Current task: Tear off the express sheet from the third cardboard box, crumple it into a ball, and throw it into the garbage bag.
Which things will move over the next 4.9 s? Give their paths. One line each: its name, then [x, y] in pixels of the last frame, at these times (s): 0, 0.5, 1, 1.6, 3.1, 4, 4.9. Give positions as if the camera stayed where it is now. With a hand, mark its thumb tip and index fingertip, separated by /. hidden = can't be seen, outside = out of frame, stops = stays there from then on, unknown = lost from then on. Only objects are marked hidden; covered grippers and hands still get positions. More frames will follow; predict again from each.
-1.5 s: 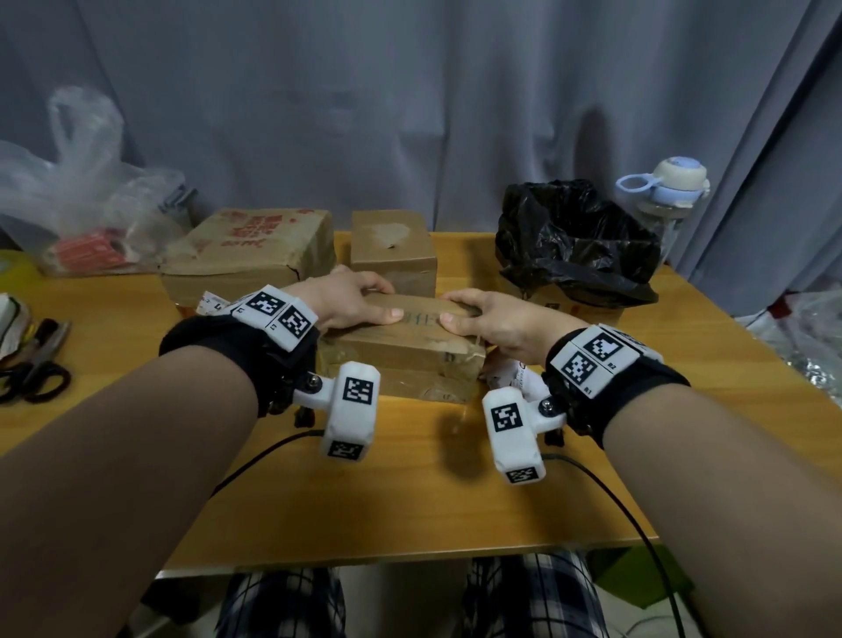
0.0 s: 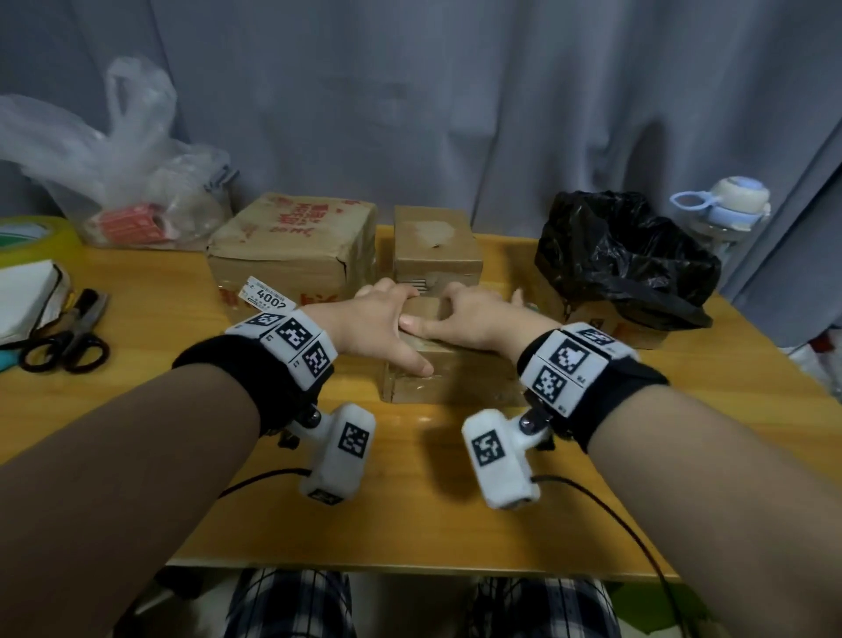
flat taped cardboard box with green lettering: [450, 358] [444, 352] [464, 349] [450, 362] [462, 345] [463, 340] [461, 334]
left hand: [433, 372]/[416, 287] [433, 369]/[411, 288] [434, 372]/[415, 291] [474, 363]/[475, 298] [447, 298]/[402, 283] [416, 290]/[423, 281] [539, 288]/[510, 318]
right hand: [402, 312]/[444, 305] [416, 303]/[425, 295] [470, 321]/[503, 295] [468, 338]/[478, 307] [480, 302]/[505, 289] [508, 302]/[506, 286] [576, 329]/[579, 331]

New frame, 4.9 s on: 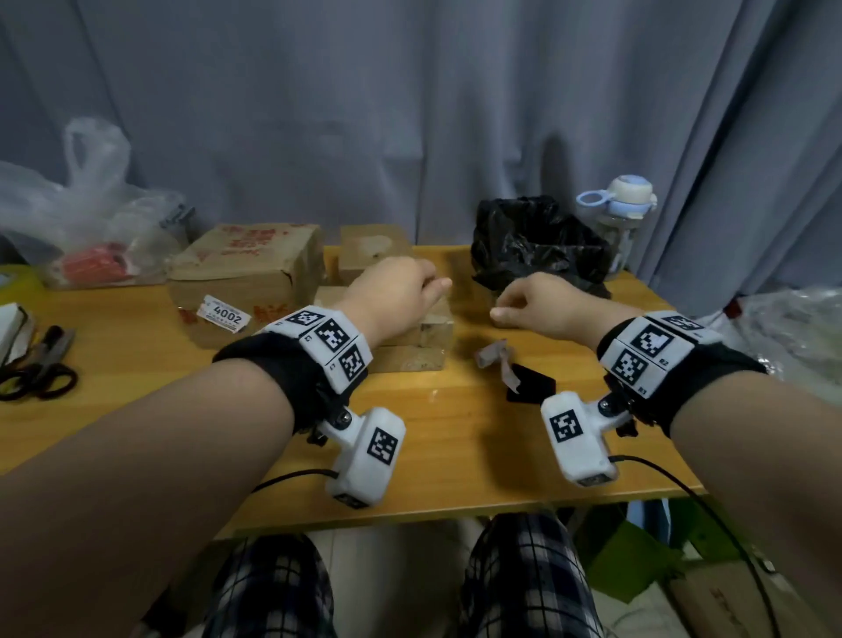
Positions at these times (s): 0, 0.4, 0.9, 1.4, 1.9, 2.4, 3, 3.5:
crumpled white express sheet: [497, 359] [495, 353] [493, 345] [523, 272] [530, 229] [562, 229] [546, 212] [541, 242]
black square scraper card: [530, 384] [530, 384] [486, 370] [491, 284] [451, 263] [498, 345] [491, 343] [491, 343]
left hand: [449, 276]/[428, 302] [467, 301]/[464, 302] [463, 301]/[459, 288] [495, 282]/[483, 284] [442, 236]/[441, 251] [521, 323]/[509, 324] [518, 211]/[508, 222] [515, 201]/[509, 211]
right hand: [489, 308]/[496, 311] [513, 385]/[463, 351] [509, 343]/[503, 337] [528, 270]/[523, 276] [535, 214]/[538, 205] [574, 206]/[567, 205] [543, 195]/[560, 199] [548, 225]/[541, 223]

